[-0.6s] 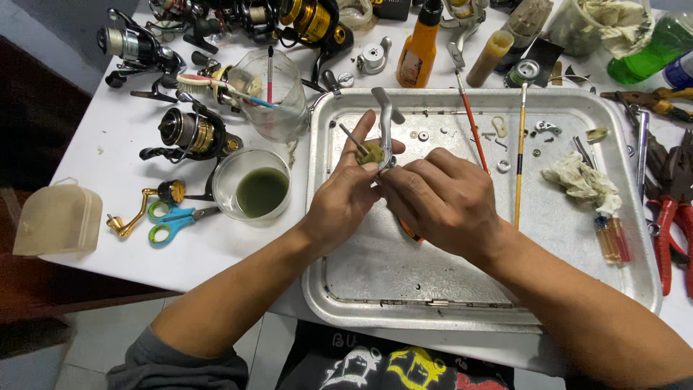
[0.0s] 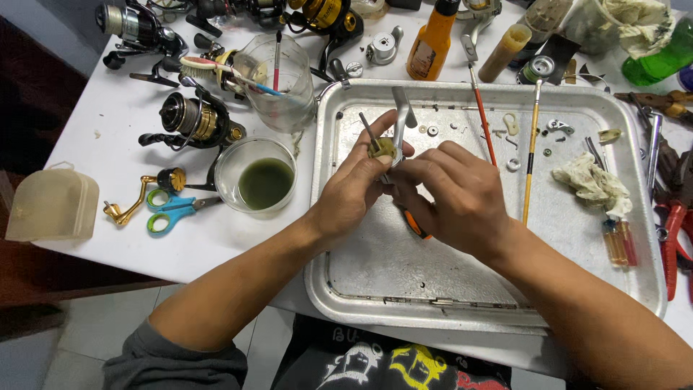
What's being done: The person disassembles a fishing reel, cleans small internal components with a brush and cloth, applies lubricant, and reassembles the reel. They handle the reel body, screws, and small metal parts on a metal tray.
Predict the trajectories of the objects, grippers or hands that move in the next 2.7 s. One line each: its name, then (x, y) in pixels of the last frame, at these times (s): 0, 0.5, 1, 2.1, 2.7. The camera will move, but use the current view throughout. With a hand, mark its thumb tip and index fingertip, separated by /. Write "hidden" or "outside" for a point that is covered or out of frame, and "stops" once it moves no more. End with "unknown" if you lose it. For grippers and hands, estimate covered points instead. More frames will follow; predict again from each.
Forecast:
silver fishing reel body: (392, 155) (378, 148) (376, 141) (382, 145) (363, 123)
left hand: (384, 162)/(391, 114) (369, 145)/(379, 98) (376, 141)/(377, 92) (362, 148)/(378, 102) (370, 141)/(360, 78)
right hand: (399, 171)/(394, 166) (403, 165)/(399, 161) (416, 158)/(413, 163) (389, 185)/(381, 165) (417, 164)/(408, 132)

